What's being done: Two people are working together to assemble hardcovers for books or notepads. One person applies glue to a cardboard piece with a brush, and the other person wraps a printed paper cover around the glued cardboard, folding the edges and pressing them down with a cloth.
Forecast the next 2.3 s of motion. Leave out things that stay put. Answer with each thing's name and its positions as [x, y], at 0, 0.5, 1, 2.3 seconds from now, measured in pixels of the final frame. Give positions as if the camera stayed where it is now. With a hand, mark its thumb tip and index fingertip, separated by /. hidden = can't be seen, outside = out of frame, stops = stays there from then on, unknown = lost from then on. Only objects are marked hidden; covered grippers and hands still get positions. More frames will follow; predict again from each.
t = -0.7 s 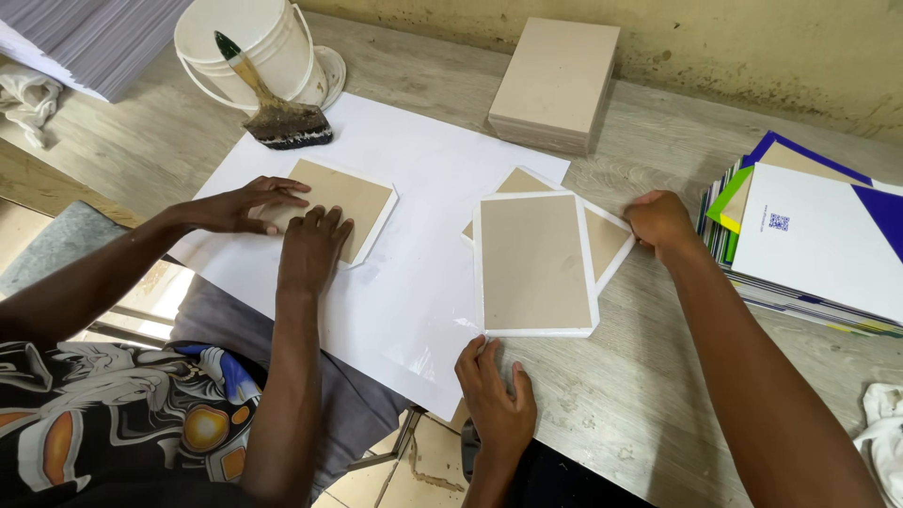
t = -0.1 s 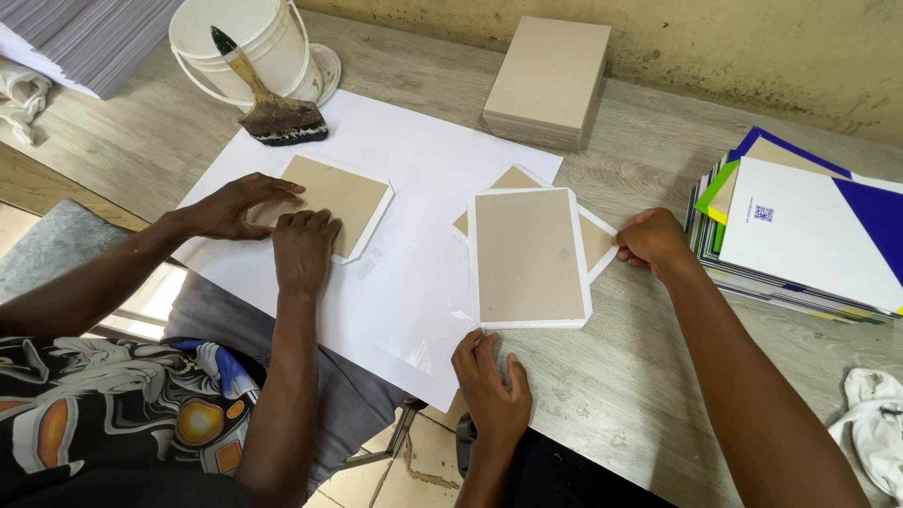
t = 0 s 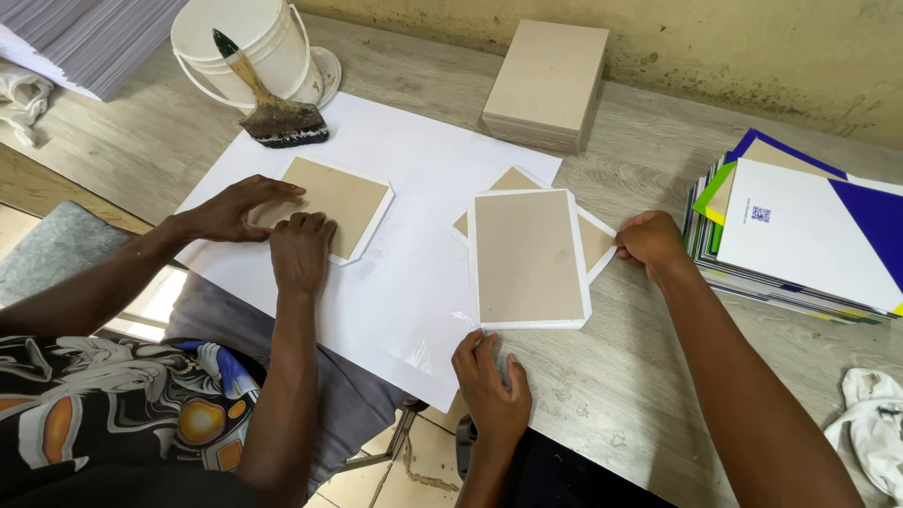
cardboard cover with white paper edges: [591, 241] [604, 185] [756, 252] [698, 502]
cardboard cover with white paper edges: [528, 258] [546, 241] [548, 255] [548, 255]
left hand: [508, 358]/[496, 336] [510, 359]/[496, 336] [595, 358]/[561, 290] [641, 434]/[657, 405]
right hand: [618, 243]/[620, 233] [653, 124]/[656, 107] [863, 200]/[844, 176] [759, 490]/[746, 444]

